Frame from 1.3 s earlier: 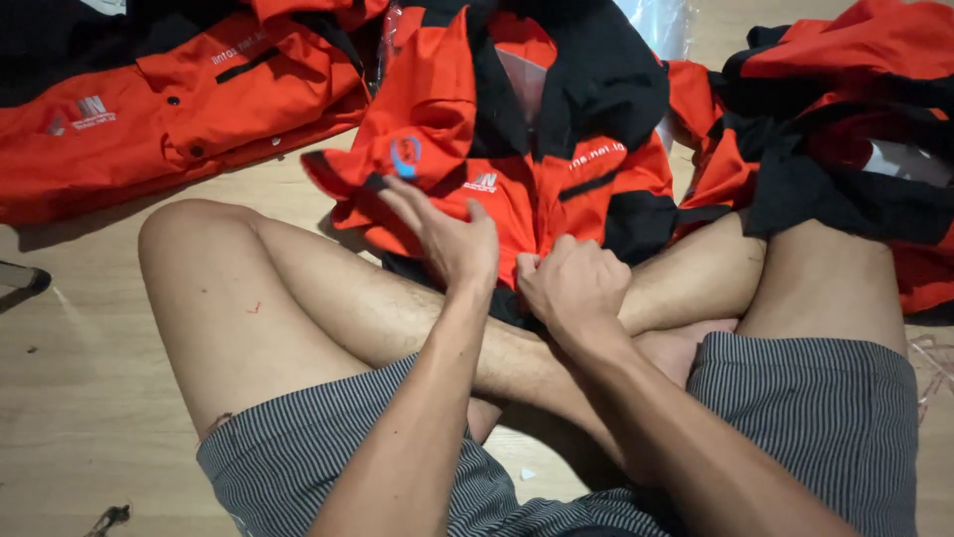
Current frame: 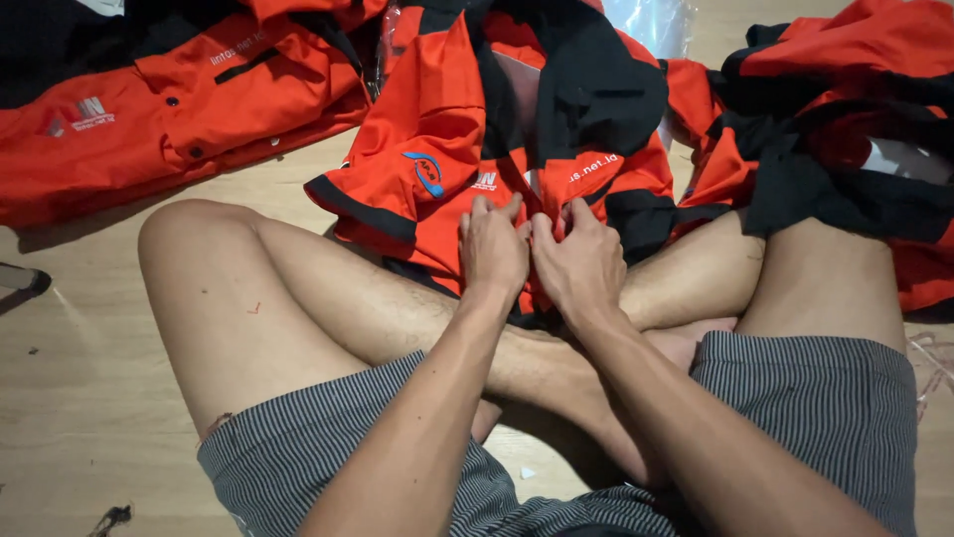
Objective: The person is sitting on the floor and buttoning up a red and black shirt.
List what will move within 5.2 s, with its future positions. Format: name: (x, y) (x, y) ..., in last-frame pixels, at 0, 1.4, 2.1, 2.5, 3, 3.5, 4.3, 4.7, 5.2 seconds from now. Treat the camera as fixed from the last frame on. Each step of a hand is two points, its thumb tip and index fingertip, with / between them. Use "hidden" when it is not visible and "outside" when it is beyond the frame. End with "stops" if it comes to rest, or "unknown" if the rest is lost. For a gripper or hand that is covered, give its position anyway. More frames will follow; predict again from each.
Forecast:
left hand: (529, 226)/(521, 197) (529, 217)/(522, 186) (526, 198)/(534, 183) (529, 192)/(534, 183) (535, 198)/(524, 180) (539, 213)/(546, 187) (533, 217)/(531, 205) stops
right hand: (544, 220)/(560, 234) (550, 208)/(565, 201) (543, 205)/(552, 209) (546, 190)/(557, 211) (544, 201)/(549, 219) (558, 202)/(566, 199) (539, 215)/(544, 200) (542, 218)/(549, 205) (545, 222)/(548, 209)

